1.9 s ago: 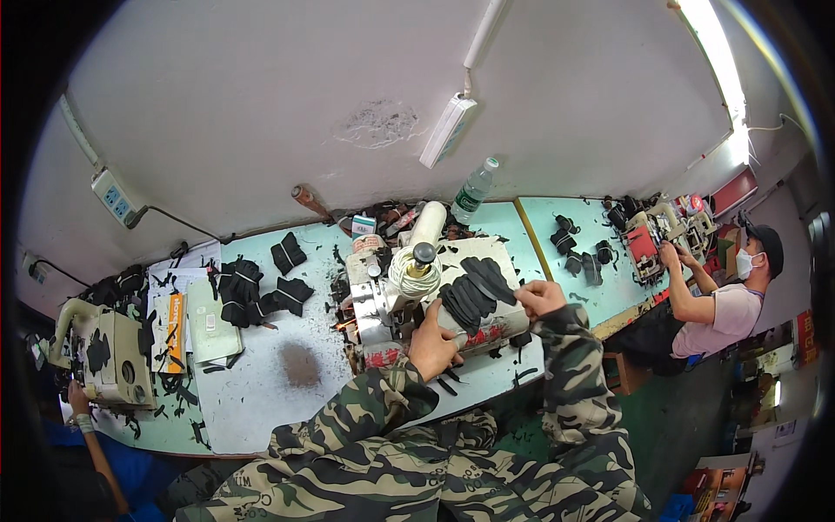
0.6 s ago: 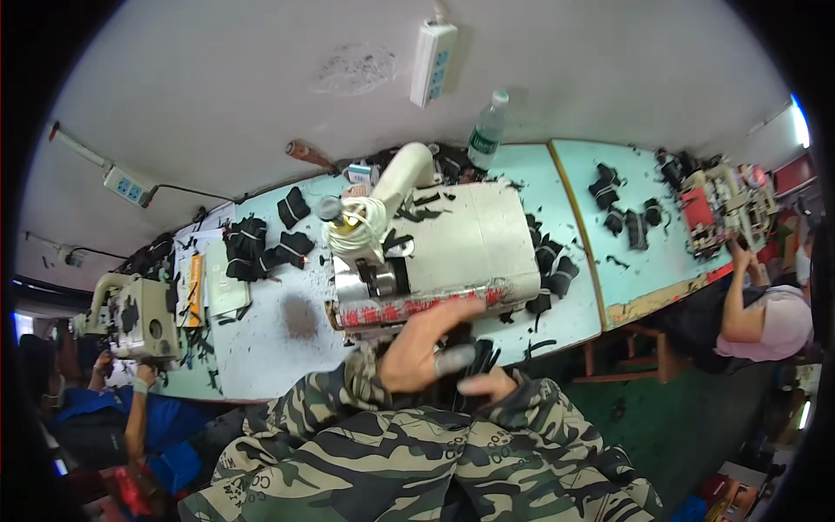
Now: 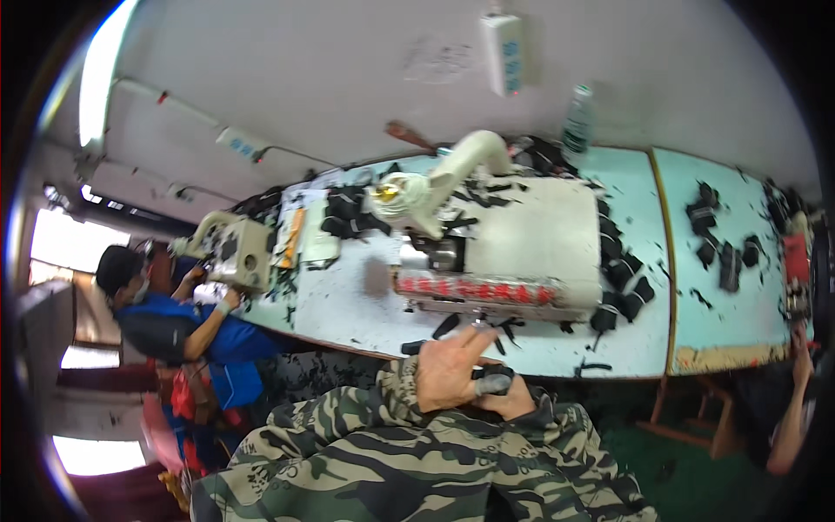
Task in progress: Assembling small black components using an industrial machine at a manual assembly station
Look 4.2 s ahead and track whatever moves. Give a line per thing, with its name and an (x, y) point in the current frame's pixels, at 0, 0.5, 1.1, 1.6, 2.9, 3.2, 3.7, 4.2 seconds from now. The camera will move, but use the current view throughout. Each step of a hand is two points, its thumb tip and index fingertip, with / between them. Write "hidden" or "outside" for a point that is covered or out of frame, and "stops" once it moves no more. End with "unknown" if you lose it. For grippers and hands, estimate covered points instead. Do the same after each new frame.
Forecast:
stack of black oval pieces: (493, 377) (444, 359) (380, 333) (421, 350) (649, 362) (628, 336) (623, 382) (632, 294)
thin pale rubber band: hidden hidden hidden hidden (672, 346) (657, 377) (597, 369) hidden
left hand: (503, 382)/(494, 333) (409, 359)/(404, 343) (294, 232)/(288, 217) (298, 240)/(292, 228) (665, 322)/(660, 331) (643, 452)/(662, 418) (579, 354)/(575, 356) (466, 354)/(477, 331)
right hand: (468, 404)/(472, 365) (390, 390)/(384, 366) (357, 346)/(364, 350) (394, 363)/(402, 366) (633, 361)/(649, 346) (633, 347)/(640, 337) (609, 402)/(609, 388) (621, 299)/(640, 280)

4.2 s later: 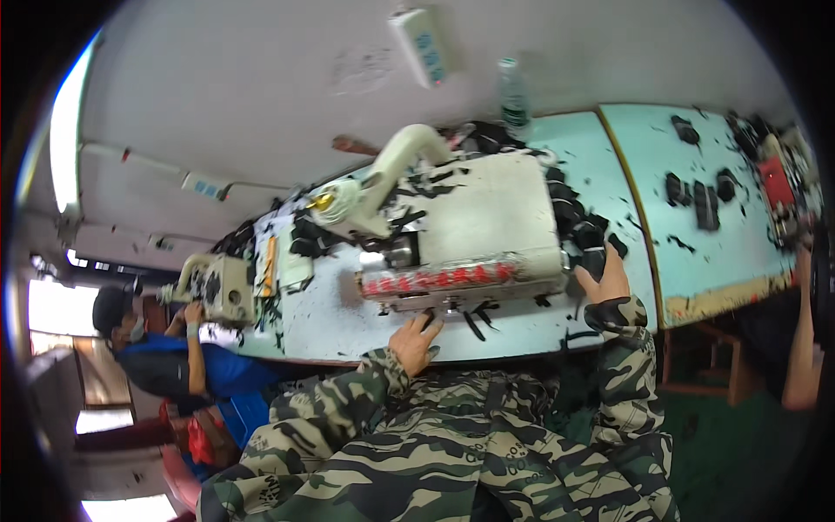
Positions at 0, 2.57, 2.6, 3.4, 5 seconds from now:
thick bundle of black pieces: hidden (313, 328) (312, 328) (292, 275) (325, 297)
banded bundle of black pieces: hidden (325, 202) (326, 202) (359, 231) (359, 231)
left hand: (433, 348)/(440, 323) (279, 234)/(275, 220) (281, 227)/(276, 213) (232, 271)/(227, 263) (290, 323)/(281, 303)
right hand: (582, 269)/(601, 246) (264, 328)/(284, 304) (264, 329)/(283, 304) (235, 260)/(238, 262) (138, 357)/(134, 343)

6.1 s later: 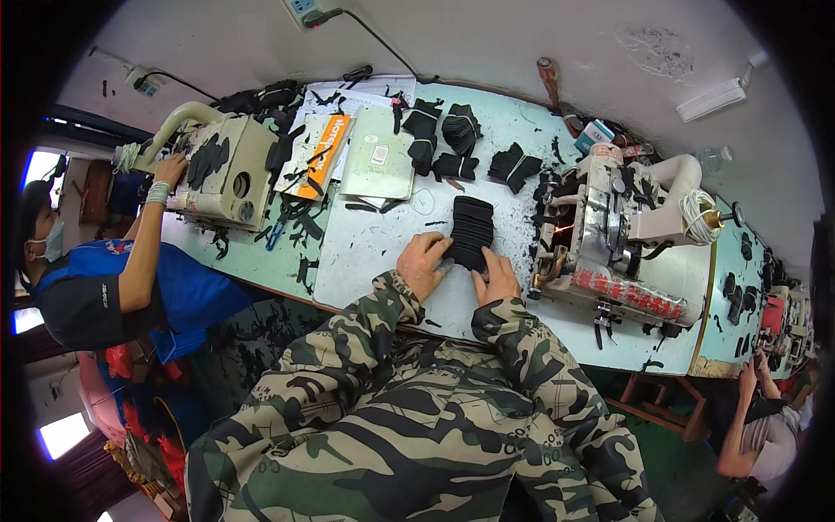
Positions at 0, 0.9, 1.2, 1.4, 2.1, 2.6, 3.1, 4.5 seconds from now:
small handful of black oval pieces: hidden hidden (484, 244) (494, 251) (466, 272) (426, 225) (414, 262) (752, 357)
left hand: (446, 265)/(448, 240) (468, 264)/(477, 237) (486, 255)/(478, 251) (487, 262)/(485, 257) (446, 288)/(457, 275) (443, 224)/(445, 233) (415, 228)/(428, 259) (758, 355)/(748, 360)
right hand: (474, 274)/(484, 249) (493, 261)/(490, 245) (485, 267)/(490, 242) (486, 276)/(488, 259) (479, 283)/(481, 272) (474, 249)/(477, 241) (458, 258)/(455, 245) (751, 360)/(754, 361)

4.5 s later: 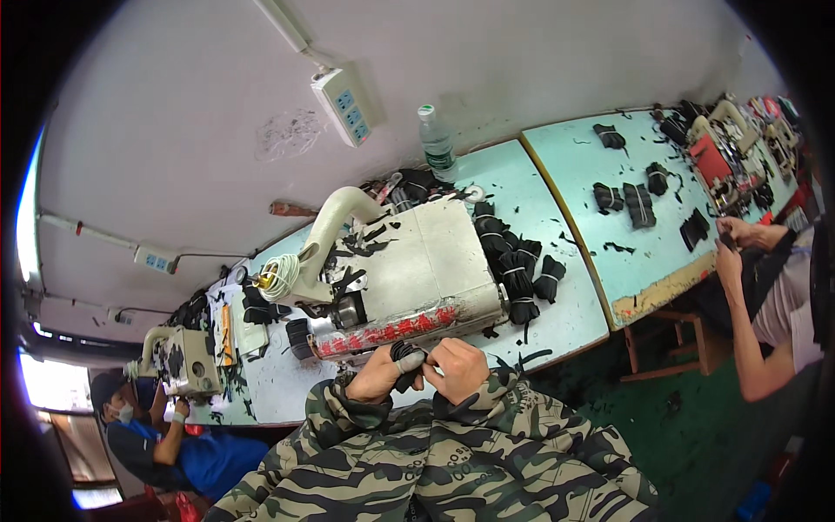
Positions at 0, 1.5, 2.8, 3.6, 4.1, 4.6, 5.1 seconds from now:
small handful of black oval pieces: (407, 363) (337, 317) hidden (262, 309) (281, 362) (290, 386) (289, 380)
left hand: (420, 354)/(424, 365) (347, 309)/(353, 298) (274, 300)/(279, 300) (271, 312)/(270, 307) (281, 371)/(283, 354) (274, 304)/(284, 311) (254, 330)/(255, 316)
right hand: (427, 363)/(433, 361) (345, 333)/(343, 307) (351, 363)/(365, 359) (354, 361)/(368, 357) (272, 366)/(274, 346) (296, 389)/(300, 375) (294, 381)/(299, 368)

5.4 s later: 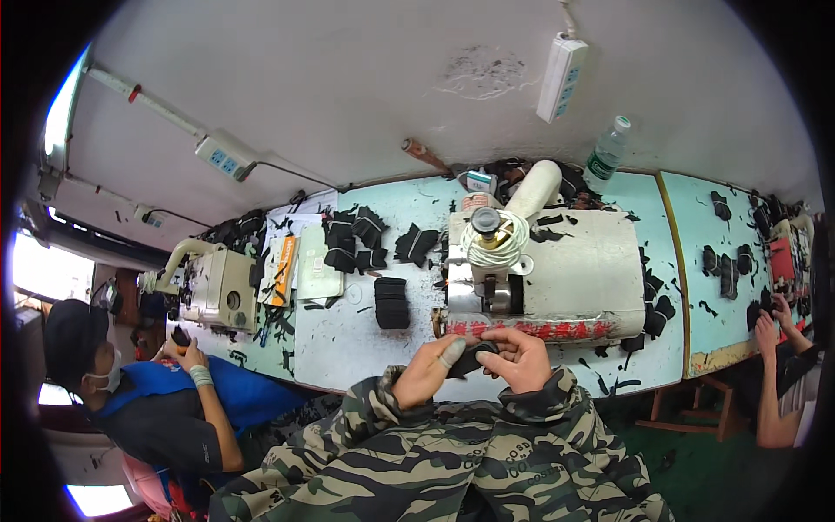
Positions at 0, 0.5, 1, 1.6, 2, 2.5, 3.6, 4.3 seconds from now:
small handful of black oval pieces: (470, 358) (487, 361) (490, 346) (472, 326) (446, 302) (461, 397) (468, 302) (453, 300)
left hand: (468, 347)/(478, 340) (474, 383)/(481, 363) (483, 337)/(499, 338) (470, 304)/(483, 320) (455, 286)/(454, 300) (486, 391)/(470, 401) (468, 280)/(469, 290) (454, 280)/(453, 293)
right hand: (480, 358)/(482, 337) (486, 367)/(495, 356) (495, 347)/(502, 333) (490, 312)/(495, 322) (500, 297)/(505, 292) (575, 279)/(573, 265) (511, 297)/(513, 288) (524, 300)/(521, 292)

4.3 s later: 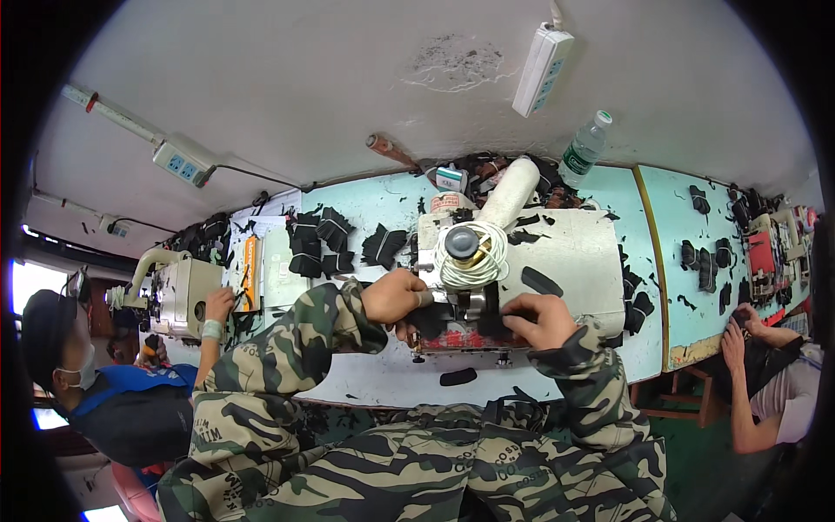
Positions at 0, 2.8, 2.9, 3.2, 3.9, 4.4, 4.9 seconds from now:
small handful of black oval pieces: (429, 320) (446, 315) (449, 318) (494, 321) (582, 278) (586, 297) (598, 295)
left hand: (431, 298)/(430, 311) (436, 300)/(438, 300) (444, 301)/(447, 300) (443, 312)/(443, 318) (554, 334)/(570, 303) (569, 323)/(580, 315) (607, 308)/(588, 259)
right hand: (508, 321)/(505, 311) (511, 330)/(505, 323) (512, 330)/(506, 322) (509, 319)/(506, 306) (590, 285)/(597, 269) (593, 309)/(597, 292) (596, 319)/(605, 299)

